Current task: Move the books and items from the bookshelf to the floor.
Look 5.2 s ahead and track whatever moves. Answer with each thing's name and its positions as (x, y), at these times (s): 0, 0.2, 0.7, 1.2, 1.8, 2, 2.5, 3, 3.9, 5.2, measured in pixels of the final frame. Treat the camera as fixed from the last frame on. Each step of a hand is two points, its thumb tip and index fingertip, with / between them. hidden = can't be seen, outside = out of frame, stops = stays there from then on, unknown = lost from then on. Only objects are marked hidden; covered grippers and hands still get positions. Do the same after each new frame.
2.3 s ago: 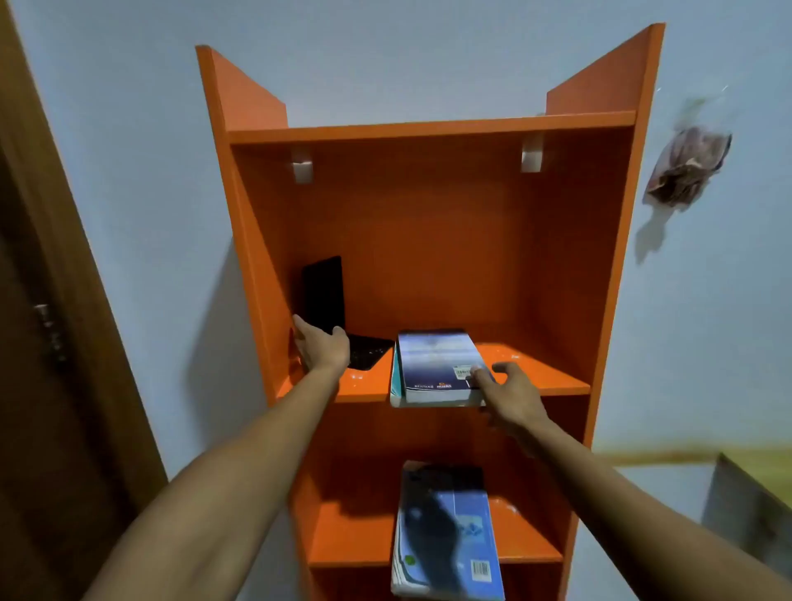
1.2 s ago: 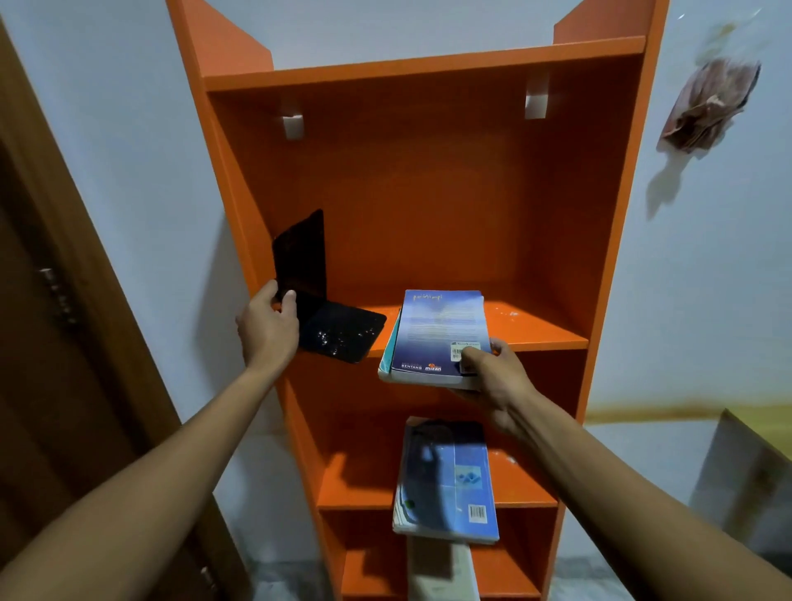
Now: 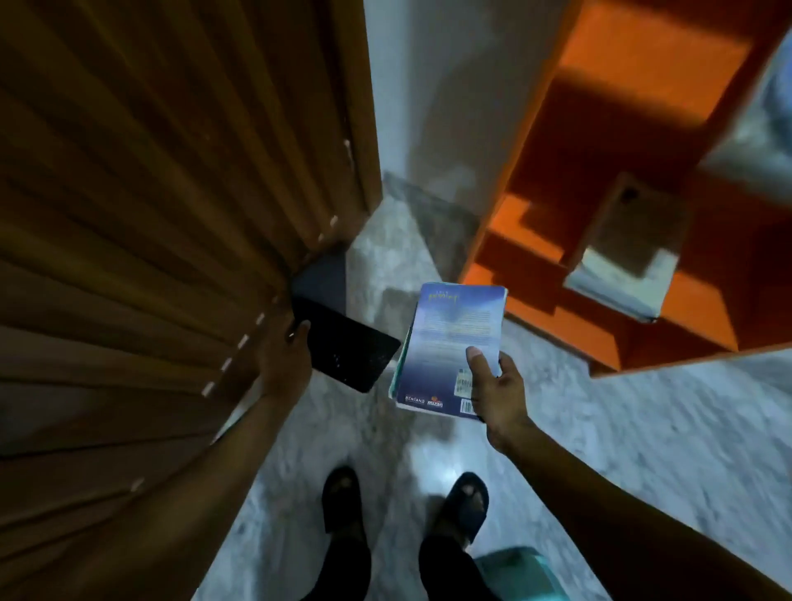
black metal bookend: (334, 328) (365, 359) (401, 350) (407, 352) stops
small stack of books with purple cover: (450, 348) (451, 389) (467, 387) (467, 394) (467, 394) (467, 394) (467, 394) (467, 394) (467, 394) hidden
large blue textbook stack: (757, 130) (757, 130) (757, 130) (757, 130) (757, 130) (757, 130) outside outside (741, 187) (490, 386)
beige paperback book stack: (629, 248) (629, 248) (629, 248) (629, 248) (629, 248) (629, 248) (617, 260) (593, 282) (516, 324) hidden
left hand: (306, 318)/(292, 311) (341, 357)/(343, 353) (386, 351)/(384, 346) (375, 370)/(363, 351) (454, 187)/(458, 163) (563, 210)/(537, 175) (602, 268)/(570, 249) (592, 309)/(575, 300) (511, 328)/(497, 329) (440, 406)/(440, 409)
right hand: (469, 351)/(471, 355) (463, 387)/(466, 392) (475, 392)/(478, 394) (480, 398)/(496, 397) (701, 246)/(700, 241) outside outside outside (754, 268)/(761, 245) (503, 412)/(503, 404)

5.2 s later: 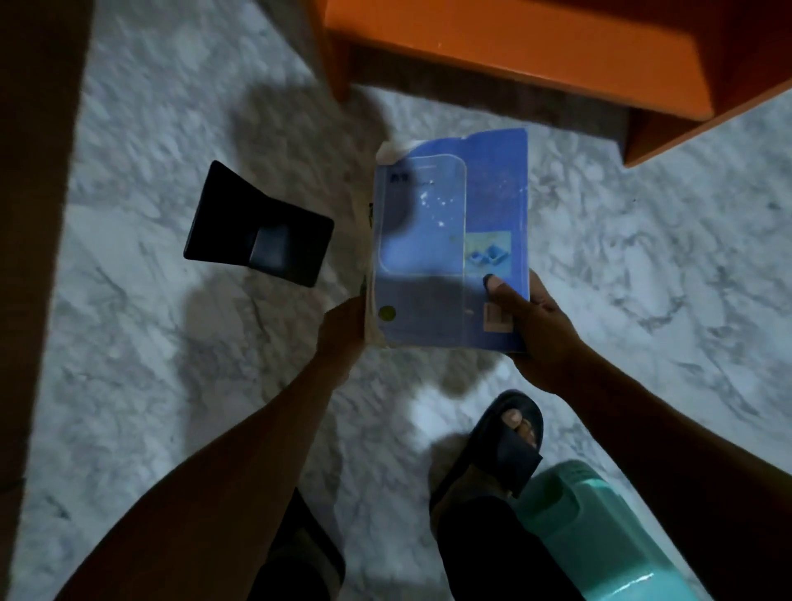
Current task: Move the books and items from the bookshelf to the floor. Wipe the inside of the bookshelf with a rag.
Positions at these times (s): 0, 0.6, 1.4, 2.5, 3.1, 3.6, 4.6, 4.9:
large blue textbook stack: (449, 242) (422, 277) (422, 277) hidden hidden hidden hidden hidden
left hand: (370, 311)/(375, 314) (314, 283)/(319, 283) unknown
right hand: (490, 286)/(486, 268) (494, 317)/(526, 292) unknown

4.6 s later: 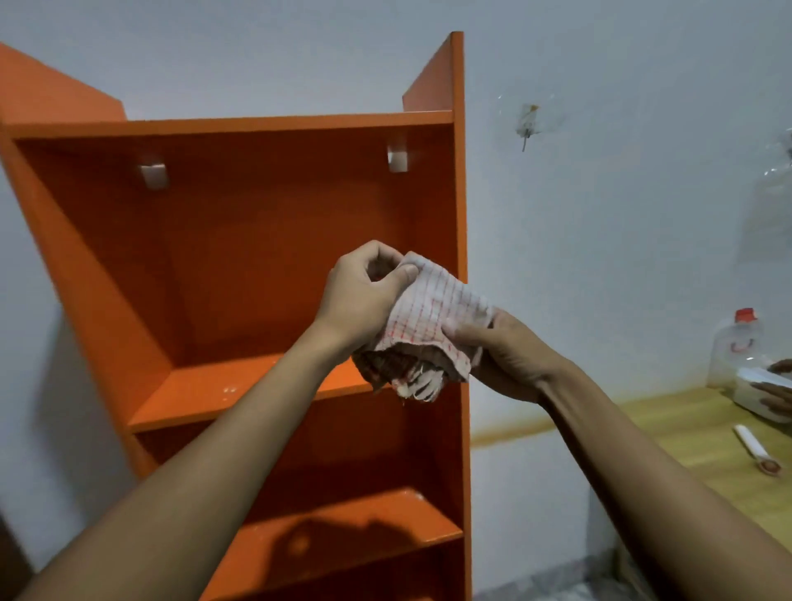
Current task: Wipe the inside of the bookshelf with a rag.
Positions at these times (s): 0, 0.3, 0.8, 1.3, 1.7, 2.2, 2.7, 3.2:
checkered cloth rag: (424, 327) (348, 375) (410, 332) (417, 346) (373, 358) (296, 358) (383, 330) (290, 366)
left hand: (414, 265)/(409, 272) (323, 320)/(321, 329) (263, 363)/(265, 358) (219, 399)/(218, 389) (217, 400)/(222, 389) (215, 402)/(221, 390) (212, 405)/(221, 390) (191, 395)/(200, 382)
right hand: (440, 330)/(418, 306) (343, 382)/(333, 356) (425, 306)/(422, 292) (361, 330)/(382, 335) (317, 383)/(325, 361) (320, 345)/(298, 324) (370, 322)/(373, 331) (251, 384)/(261, 368)

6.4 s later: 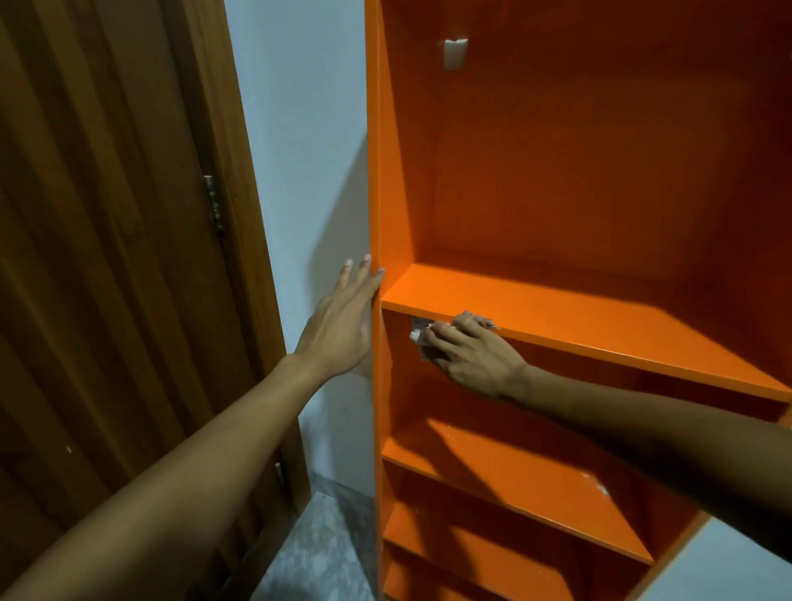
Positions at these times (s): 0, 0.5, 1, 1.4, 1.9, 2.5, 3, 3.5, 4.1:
checkered cloth rag: hidden (615, 386) (622, 480) (599, 491) (520, 500) (594, 459) (468, 490) (511, 423) (446, 445)

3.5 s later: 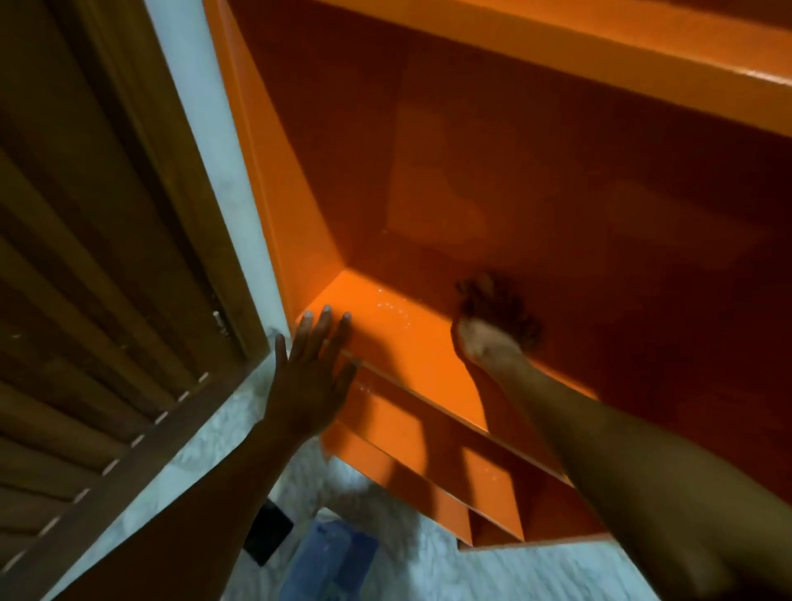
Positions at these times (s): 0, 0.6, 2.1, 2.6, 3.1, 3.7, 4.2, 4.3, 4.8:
checkered cloth rag: (495, 307) (386, 323) (345, 289) (400, 392) (548, 511) (505, 477) (433, 471) (483, 441) (485, 460)
left hand: (354, 363)/(348, 321) (304, 378)/(299, 322) (281, 341)/(281, 294) (321, 407)/(321, 351) (405, 479)/(419, 425) (410, 466)/(406, 435) (397, 452)/(392, 418) (401, 455)/(396, 421) (412, 464)/(406, 430)
right hand: (459, 309)/(454, 291) (415, 344)/(380, 314) (324, 300)/(329, 280) (414, 422)/(409, 415) (563, 534)/(556, 534) (489, 470)/(495, 456) (444, 494)/(427, 472) (486, 466)/(481, 442) (468, 463)/(474, 448)

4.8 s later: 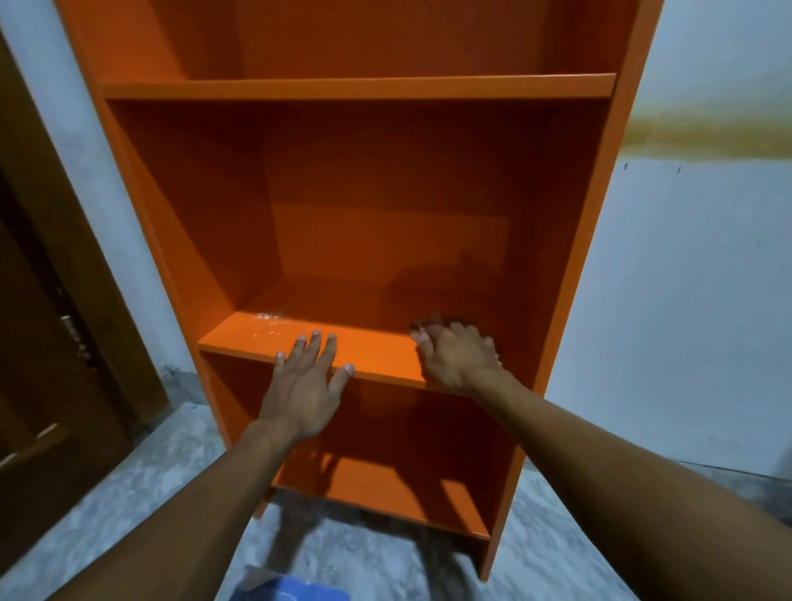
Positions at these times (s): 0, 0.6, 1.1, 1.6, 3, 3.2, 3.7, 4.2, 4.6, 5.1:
checkered cloth rag: (443, 331) (443, 303) (405, 310) (262, 352) (295, 275) (270, 288) (196, 367) (178, 324) (270, 357) (437, 388)
left hand: (347, 365)/(330, 332) (345, 363)/(330, 333) (320, 367)/(314, 333) (207, 350)/(181, 294) (192, 375)/(178, 321) (198, 395)/(184, 342) (213, 436)/(227, 420) (222, 450)/(224, 415) (246, 472)/(234, 422) (353, 532)/(347, 489)
right hand: (420, 332)/(427, 330) (463, 314)/(439, 295) (378, 323)/(386, 333) (298, 357)/(255, 352) (294, 280)/(277, 270) (257, 300)/(251, 304) (228, 366)/(176, 356) (193, 341)/(156, 332) (272, 391)/(263, 380) (437, 413)/(425, 407)

